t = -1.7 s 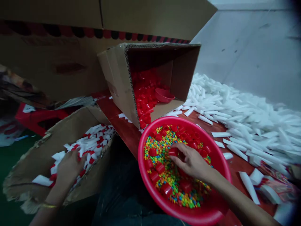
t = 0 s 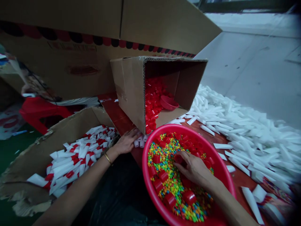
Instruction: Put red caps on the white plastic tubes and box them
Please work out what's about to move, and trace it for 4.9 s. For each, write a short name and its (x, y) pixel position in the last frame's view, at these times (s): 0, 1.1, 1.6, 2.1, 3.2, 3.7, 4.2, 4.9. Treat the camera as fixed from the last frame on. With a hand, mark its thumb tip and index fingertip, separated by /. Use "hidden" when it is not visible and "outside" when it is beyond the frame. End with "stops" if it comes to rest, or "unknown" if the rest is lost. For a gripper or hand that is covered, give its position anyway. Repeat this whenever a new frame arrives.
white plastic tube: (136, 143) (140, 137) (128, 140) (171, 154) (175, 154) (179, 155) (173, 156) (164, 157)
white plastic tube: (142, 143) (139, 141) (135, 142) hidden hidden (177, 163) (177, 160) (154, 152)
red plastic cap: (178, 159) (174, 157) (176, 156) (184, 154) (183, 155) hidden hidden hidden
red plastic cap: hidden hidden hidden hidden hidden (191, 164) (185, 162) (162, 152)
left hand: (133, 143)/(141, 135) (141, 142)/(140, 137) (138, 143)/(134, 138) (174, 160)/(174, 157) (170, 154)/(173, 153) (172, 165)/(178, 162) (170, 158)/(174, 159) (152, 153)/(153, 151)
right hand: (177, 162)/(176, 157) (178, 158)/(175, 157) (176, 162)/(173, 153) (186, 159)/(182, 147) (188, 159)/(182, 149) (189, 167)/(184, 157) (184, 165)/(180, 161) (176, 159)/(171, 160)

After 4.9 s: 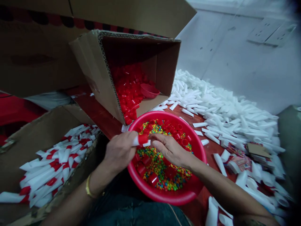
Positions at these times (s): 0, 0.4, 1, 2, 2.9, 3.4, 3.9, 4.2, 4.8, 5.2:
white plastic tube: (146, 144) (153, 142) (159, 139) (151, 137) (153, 140) (156, 142) (37, 162) hidden hidden hidden
white plastic tube: hidden hidden hidden hidden hidden (123, 128) (123, 128) (123, 128) (121, 131) (116, 133)
red plastic cap: hidden (140, 145) hidden (165, 138) (163, 138) (164, 141) hidden hidden hidden hidden
red plastic cap: hidden hidden hidden hidden hidden hidden hidden hidden (152, 145) (159, 141)
right hand: (153, 144)/(151, 145) (145, 159)/(152, 158) (157, 157)/(157, 148) (163, 143)/(161, 134) (165, 135)/(163, 139) (159, 127)/(163, 140) (143, 162)/(132, 159) (141, 163)/(136, 160) (157, 150)/(152, 147) (158, 148)/(158, 139)

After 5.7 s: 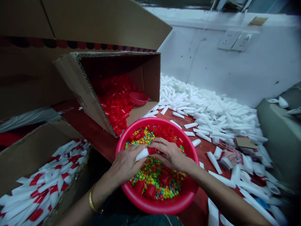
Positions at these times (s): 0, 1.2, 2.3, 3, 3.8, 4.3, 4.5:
white plastic tube: hidden hidden hidden (105, 147) (144, 155) stops
left hand: (144, 158)/(147, 148) (139, 157)/(140, 155) unknown
right hand: (153, 155)/(148, 147) (146, 145)/(154, 159) (155, 154)/(151, 151) (152, 156)/(152, 148) (156, 156)/(150, 148) (150, 152)/(156, 158) (151, 156)/(152, 154)

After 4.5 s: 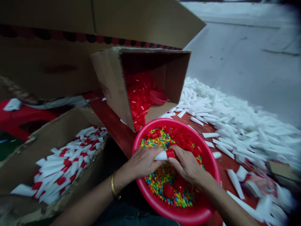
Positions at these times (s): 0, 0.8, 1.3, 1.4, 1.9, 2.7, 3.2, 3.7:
white plastic tube: (123, 122) (123, 122) (123, 122) (123, 122) (126, 127) (135, 142) (159, 140) (162, 148)
red plastic cap: (171, 154) (165, 151) hidden hidden hidden hidden hidden hidden
red plastic cap: (168, 190) (168, 190) (168, 190) (167, 188) (166, 181) (164, 160) (163, 158) (175, 149)
left hand: (163, 161)/(162, 157) (154, 154)/(157, 147) (66, 150)/(60, 152) (88, 140)/(84, 140) (124, 122)/(119, 122) (136, 147)/(134, 138) (158, 140)/(157, 145) (163, 150)/(163, 143)
right hand: (168, 158)/(168, 156) (167, 143)/(168, 163) (167, 184)/(164, 174) (168, 191)/(160, 182) (167, 187)/(160, 176) (165, 166)/(162, 158) (168, 161)/(164, 159) (176, 158)/(174, 148)

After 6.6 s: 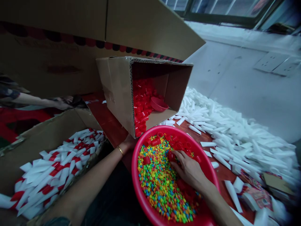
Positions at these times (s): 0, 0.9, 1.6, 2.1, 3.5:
red plastic cap: (172, 156) (171, 157) (170, 156) (150, 159) (170, 160)
right hand: (174, 161)/(171, 151) (173, 161)/(171, 152) (169, 160)/(169, 151) (153, 162)/(148, 159) (169, 167)/(169, 157)

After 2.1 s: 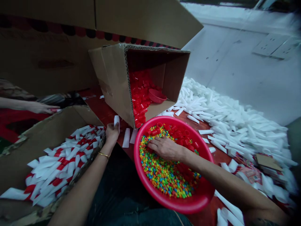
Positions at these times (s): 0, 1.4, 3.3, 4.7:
white plastic tube: (127, 138) (127, 138) (127, 138) (159, 144)
red plastic cap: (150, 148) (169, 146) hidden hidden
red plastic cap: hidden hidden (159, 146) (168, 143)
right hand: (154, 150)/(149, 148) (169, 152)/(169, 144) (164, 145)/(156, 139) (169, 146)/(165, 139)

